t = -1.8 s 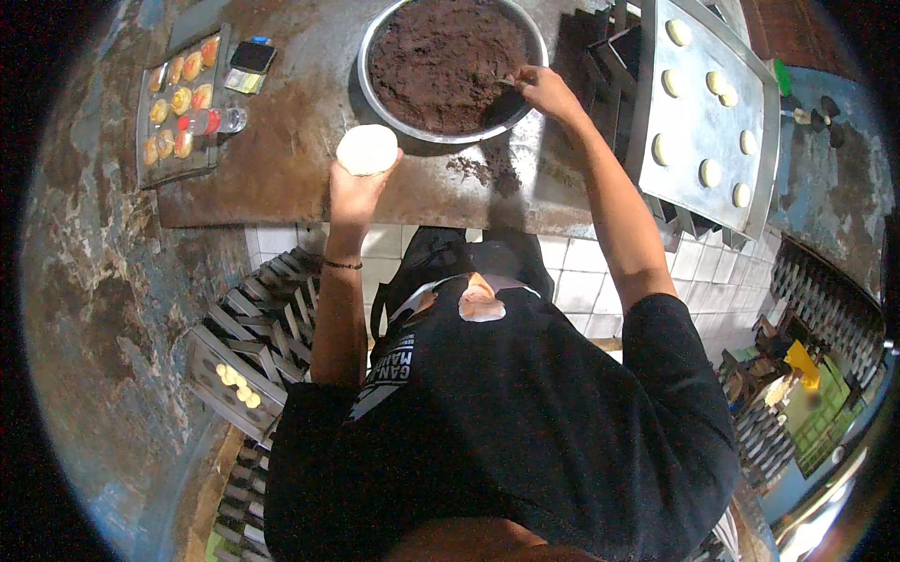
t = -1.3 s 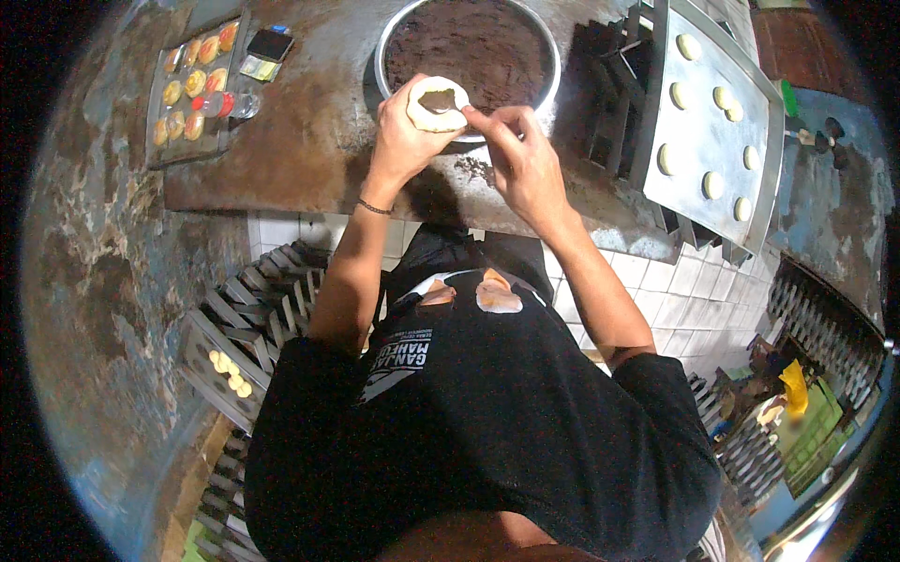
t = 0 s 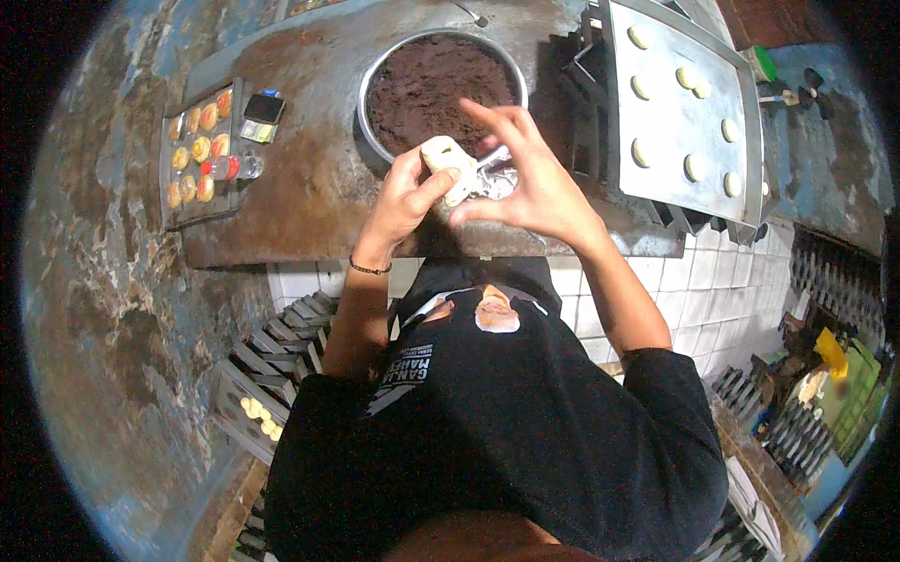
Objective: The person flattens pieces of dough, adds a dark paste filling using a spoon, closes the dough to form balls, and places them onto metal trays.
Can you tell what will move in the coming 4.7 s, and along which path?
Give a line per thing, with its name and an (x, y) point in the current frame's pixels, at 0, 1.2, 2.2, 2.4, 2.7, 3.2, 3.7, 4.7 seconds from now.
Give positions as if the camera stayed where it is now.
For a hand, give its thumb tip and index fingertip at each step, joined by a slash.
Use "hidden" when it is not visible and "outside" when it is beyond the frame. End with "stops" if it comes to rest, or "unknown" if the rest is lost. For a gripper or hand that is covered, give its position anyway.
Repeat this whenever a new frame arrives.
pale dough ball: (447, 169) (540, 109) (718, 115) (690, 111) stops
pale dough ball: (700, 87) (700, 87) (700, 87) (700, 87) (700, 87) (693, 86) (689, 110) (504, 165)
left hand: (457, 171)/(462, 162) (555, 114)/(530, 80) (704, 140)/(698, 81) (678, 125)/(654, 57) (664, 130)/(637, 69) (682, 139)/(660, 84) (680, 82)/(690, 101) (526, 192)/(508, 138)
right hand: (459, 190)/(463, 132) (561, 127)/(546, 113) (712, 128)/(711, 108) (684, 127)/(685, 98) (668, 136)/(668, 98) (697, 98)/(692, 79) (690, 124)/(688, 108) (523, 156)/(530, 168)

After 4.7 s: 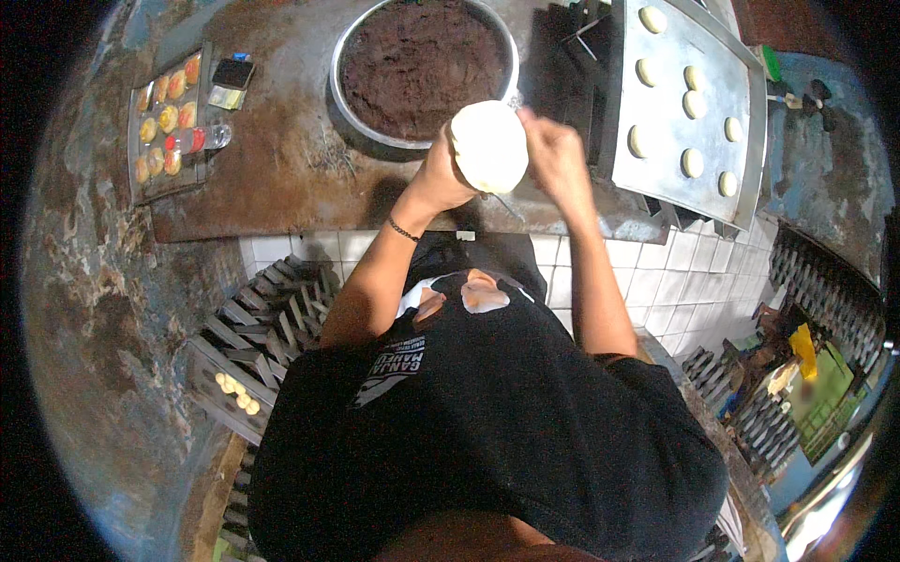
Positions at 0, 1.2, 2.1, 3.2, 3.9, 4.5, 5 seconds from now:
metal spoon: (506, 208) (472, 75) (460, 140) hidden (499, 195) stops
pale dough ball: (488, 146) (346, 143) (413, 125) (454, 152) (462, 127) (539, 102) (725, 146)
left hand: (510, 179)/(496, 117) (382, 157)/(359, 135) (434, 135)/(426, 117) (467, 189)/(473, 152) (455, 122)/(468, 108) (555, 94)/(536, 66) (748, 180)/(756, 135)
right hand: (510, 135)/(516, 147) (481, 79)/(473, 68) (479, 160)/(470, 146) (460, 173)/(464, 134) (493, 131)/(486, 108) (560, 117)/(554, 94) (692, 157)/(694, 122)

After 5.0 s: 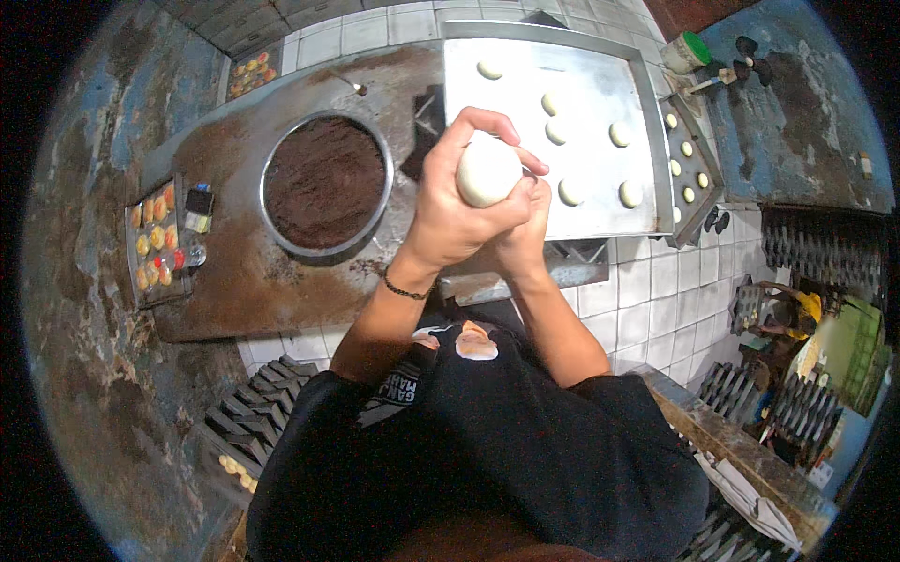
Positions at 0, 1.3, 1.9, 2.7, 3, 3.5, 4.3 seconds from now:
metal spoon: (392, 281) (392, 281) (392, 281) (392, 281) (392, 251) (379, 202) (341, 199)
pale dough ball: (488, 170) (606, 69) (607, 83) stops
pale dough ball: (553, 103) (553, 103) (521, 97) (307, 221) (328, 244) (255, 266) (277, 253)
left hand: (527, 189)/(508, 139) (439, 168)/(403, 123) (463, 112)/(469, 100) (273, 201)/(286, 189) (339, 259)/(310, 231) (268, 262)/(263, 253) (294, 255)/(279, 245)
right hand: (480, 196)/(477, 160) (591, 73)/(584, 58) (533, 100)/(522, 90) (267, 199)/(277, 204) (395, 243)/(415, 245) (393, 213)/(388, 203) (358, 197)/(352, 197)

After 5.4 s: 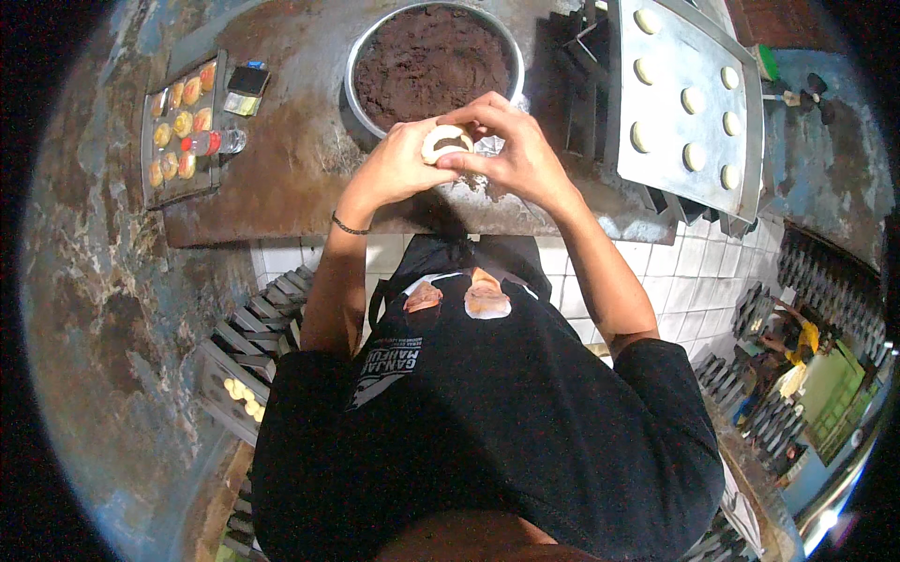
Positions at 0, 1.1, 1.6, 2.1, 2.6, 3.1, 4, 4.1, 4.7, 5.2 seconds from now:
pale dough ball: (447, 145) (460, 124) (505, 77) (560, 66) (645, 42) (759, 152) stops
shiny metal baking tray: (689, 104) (689, 104) (689, 104) (689, 104) (689, 104) (657, 102) (767, 162) (784, 184) (741, 169) (725, 156)
left hand: (463, 168)/(456, 139) (465, 105)/(477, 97) (639, 80)/(621, 52) (709, 92)/(713, 49) (701, 69)/(690, 7) (598, 143)/(575, 117) (727, 188)/(724, 155) (757, 199)/(749, 161) (718, 208)/(711, 178) (717, 220)/(712, 199)
right hand: (449, 161)/(452, 125) (469, 141)/(466, 68) (610, 103)/(596, 77) (717, 139)/(714, 104) (694, 56)/(697, 41) (695, 30)/(677, 20) (758, 247)/(746, 233) (761, 247)/(756, 235) (733, 206)/(723, 202) (713, 218)/(704, 217)

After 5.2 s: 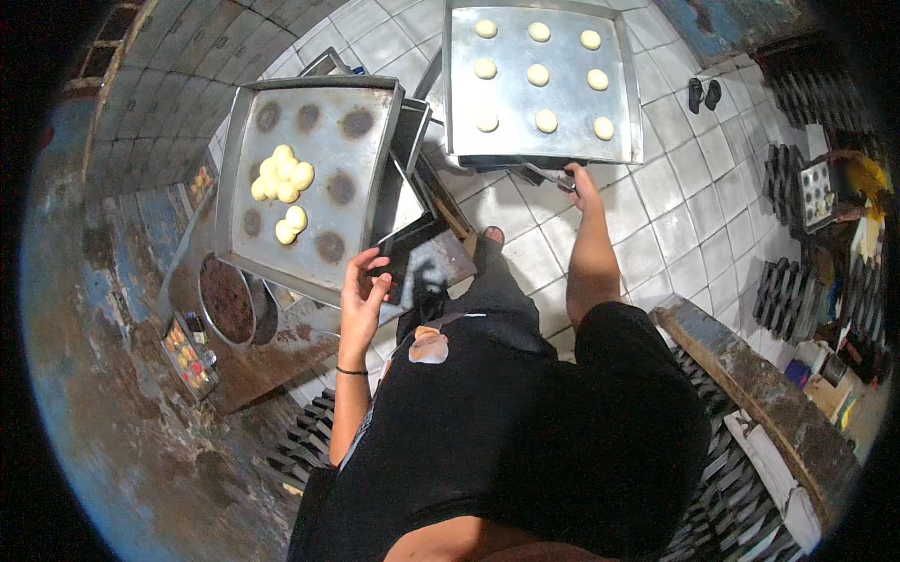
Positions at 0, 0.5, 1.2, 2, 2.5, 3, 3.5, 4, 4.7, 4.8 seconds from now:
left hand: (388, 272)/(378, 249) (394, 276)/(384, 253) (393, 282)/(383, 262) (414, 283)/(406, 261) (454, 170)/(439, 163) (441, 159)/(430, 153) (424, 160)/(419, 139) (433, 158)/(426, 139) stops
right hand: (574, 164)/(569, 170) (562, 175)/(558, 176) (563, 175)/(565, 178) (609, 159)/(601, 161) (543, 198)/(534, 195) (540, 171)/(549, 171) (536, 169)/(554, 157) (538, 177)/(561, 158) (540, 170)/(556, 163) (553, 172)/(567, 173)

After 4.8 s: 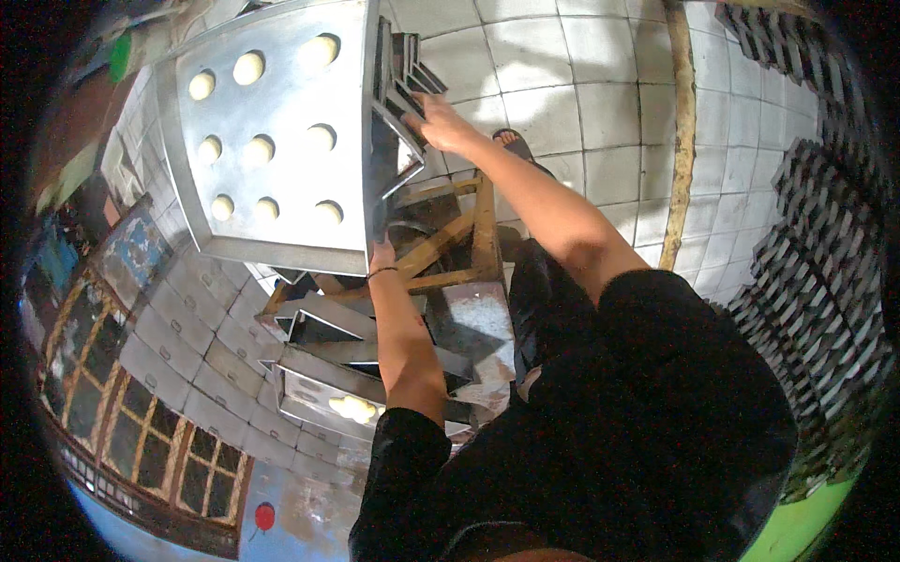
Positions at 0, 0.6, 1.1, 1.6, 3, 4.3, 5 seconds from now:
metal spoon: hidden hidden hidden (479, 461) hidden (420, 379) (466, 452)
shiny metal baking tray: (267, 143) (270, 161) (269, 197) stops
pale dough lump: (387, 411) (387, 411) (387, 411) (385, 400) (463, 497) (483, 462) (473, 471)
left hand: (385, 225)/(363, 226) (364, 243)/(363, 236) (426, 288)/(417, 269) (465, 446)/(458, 433) (458, 493)/(449, 485) (483, 461)/(477, 458) (475, 470)/(468, 470)
right hand: (409, 120)/(419, 91) (417, 131)/(423, 97) (385, 218)/(372, 192) (386, 400)/(382, 397) (451, 516)/(454, 506) (429, 408)/(425, 402) (473, 476)/(469, 483)

